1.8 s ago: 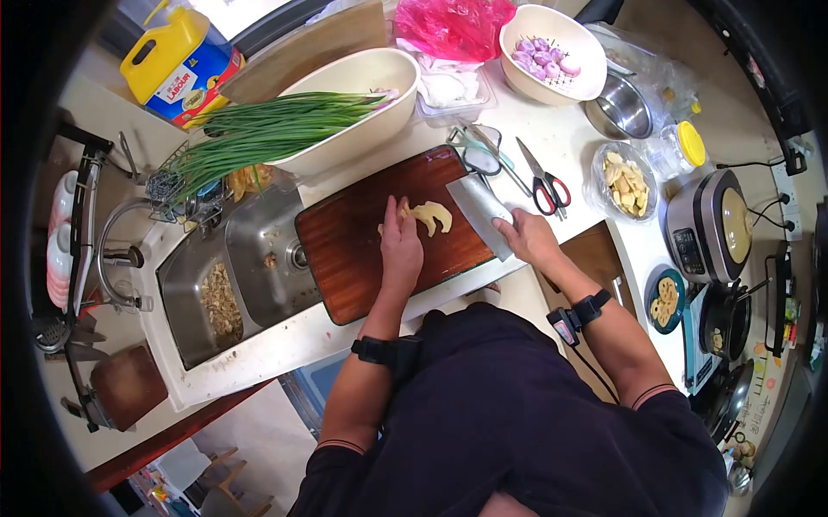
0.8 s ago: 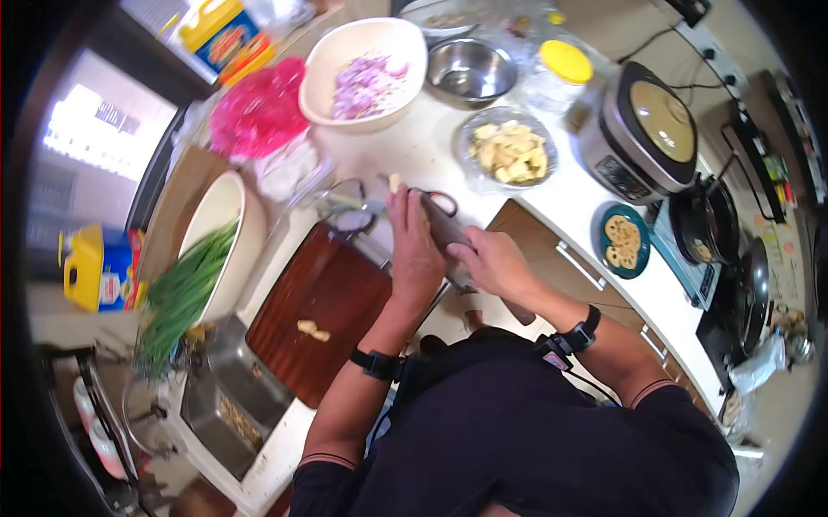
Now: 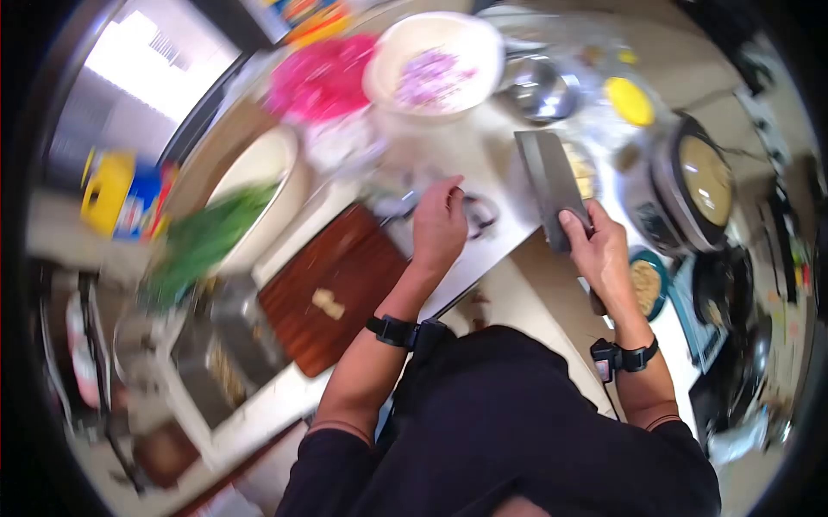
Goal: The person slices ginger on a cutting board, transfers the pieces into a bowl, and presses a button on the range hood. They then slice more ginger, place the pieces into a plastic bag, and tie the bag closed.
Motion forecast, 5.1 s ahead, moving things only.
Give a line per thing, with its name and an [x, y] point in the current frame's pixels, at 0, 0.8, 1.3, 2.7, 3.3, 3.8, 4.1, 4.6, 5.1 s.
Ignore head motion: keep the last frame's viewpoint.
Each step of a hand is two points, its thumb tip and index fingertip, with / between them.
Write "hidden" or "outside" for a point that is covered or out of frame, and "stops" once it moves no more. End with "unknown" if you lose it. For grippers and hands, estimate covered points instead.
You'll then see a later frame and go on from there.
steel cleaver with wooden handle: [555, 194] [353, 277] [344, 292] [337, 291] [333, 291] [334, 294] [336, 292] [336, 289] [340, 297]
left hand: [456, 194]/[457, 181] [336, 292]/[330, 285] [334, 295]/[328, 285] [331, 296]/[333, 295] stops
right hand: [565, 216]/[571, 216] [376, 299]/[384, 293] [368, 308]/[375, 303] [363, 309]/[372, 305] [361, 310]/[368, 304] [360, 312]/[369, 308] [368, 310]/[367, 306] [363, 308]/[371, 301] [365, 314]/[373, 309]

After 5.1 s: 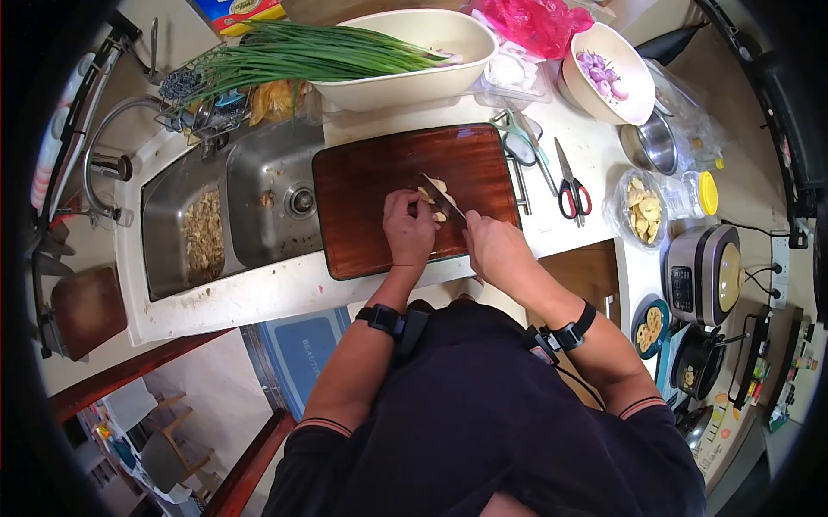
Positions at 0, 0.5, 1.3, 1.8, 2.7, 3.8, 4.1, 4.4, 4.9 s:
steel cleaver with wooden handle: [446, 202] [437, 200] [446, 198] [481, 197] [472, 226] [649, 220] [451, 189] [419, 158] [434, 169]
piece of peeled ginger: [432, 198] [436, 198] [439, 194] [440, 192] [464, 194] hidden hidden hidden hidden
left hand: [423, 197]/[423, 198] [422, 198]/[423, 199] [394, 174]/[420, 175] [414, 196]/[412, 176] [462, 208]/[467, 177] [578, 159]/[578, 153] [397, 191]/[389, 180] [399, 201]/[397, 190] [394, 168]/[392, 149]
right hand: [468, 232]/[477, 231] [460, 226]/[468, 226] [462, 214]/[478, 207] [494, 210]/[506, 214] [480, 240]/[491, 238] [655, 237]/[650, 241] [477, 196]/[476, 186] [446, 166]/[447, 151] [570, 204]/[563, 199]

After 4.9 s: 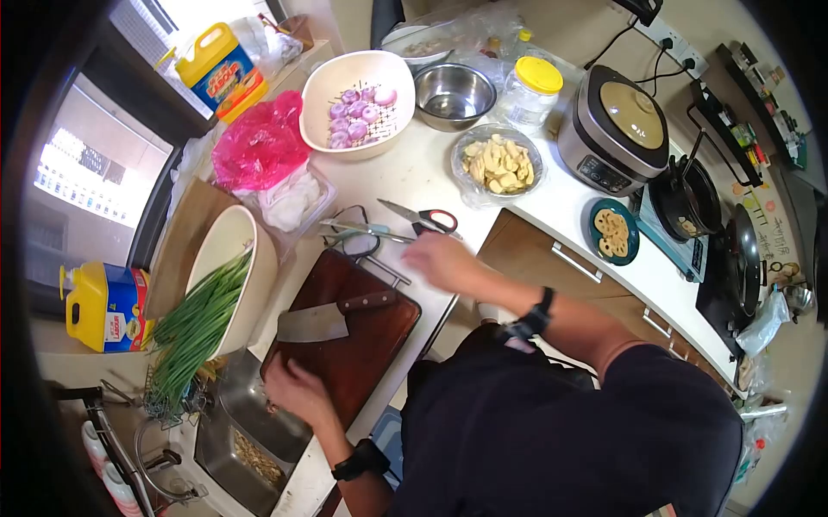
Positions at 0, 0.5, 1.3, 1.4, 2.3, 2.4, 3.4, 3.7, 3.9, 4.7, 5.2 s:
clear plastic bag of sliced ginger: [498, 164] [498, 164] [496, 163] [497, 167] [520, 137] [524, 135] [517, 130] [522, 130] [523, 125] [530, 138] [532, 179]
left hand: [289, 363]/[277, 354] [452, 185]/[441, 187] [465, 168]/[459, 170] [467, 172]/[462, 175] [465, 122]/[464, 122] [473, 113]/[471, 113] [611, 116]/[612, 94] [659, 156]/[649, 143] [636, 169]/[643, 143] [479, 172]/[470, 171] [460, 155]/[488, 157]
right hand: [411, 262]/[406, 260] [542, 152]/[537, 165] [517, 142]/[514, 142] [514, 147]/[511, 143] [576, 81]/[568, 78] [577, 80]/[568, 76] [535, 157]/[523, 140] [516, 109]/[498, 107] [518, 96]/[498, 96] [506, 103]/[494, 105] [531, 143]/[500, 135]

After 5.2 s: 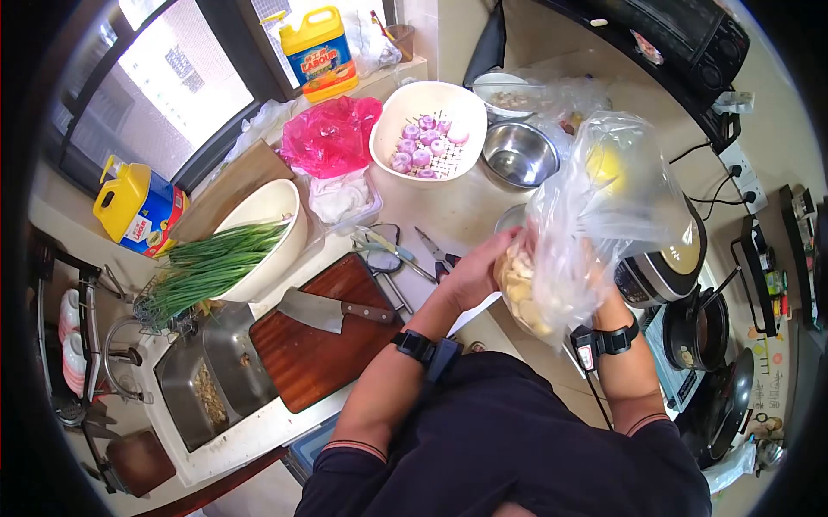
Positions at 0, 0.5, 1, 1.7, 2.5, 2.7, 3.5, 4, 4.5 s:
clear plastic bag of sliced ginger: [550, 269] [565, 244] [553, 295] [560, 287] [560, 266] [563, 266] [560, 248] [552, 252] [551, 248]
left hand: [497, 223]/[523, 232] [494, 263]/[481, 238] [557, 273]/[554, 278] [556, 266]/[557, 270] [567, 222]/[576, 227] [566, 240]/[574, 225] [560, 233]/[564, 223] [551, 226]/[552, 215] [542, 213]/[544, 209]
right hand: [559, 239]/[536, 220] [558, 241]/[551, 222] [577, 227]/[571, 226] [585, 267]/[585, 262] [592, 206]/[597, 215] [577, 241]/[585, 241] [576, 222]/[571, 209] [566, 212]/[565, 207] [561, 216]/[563, 214]

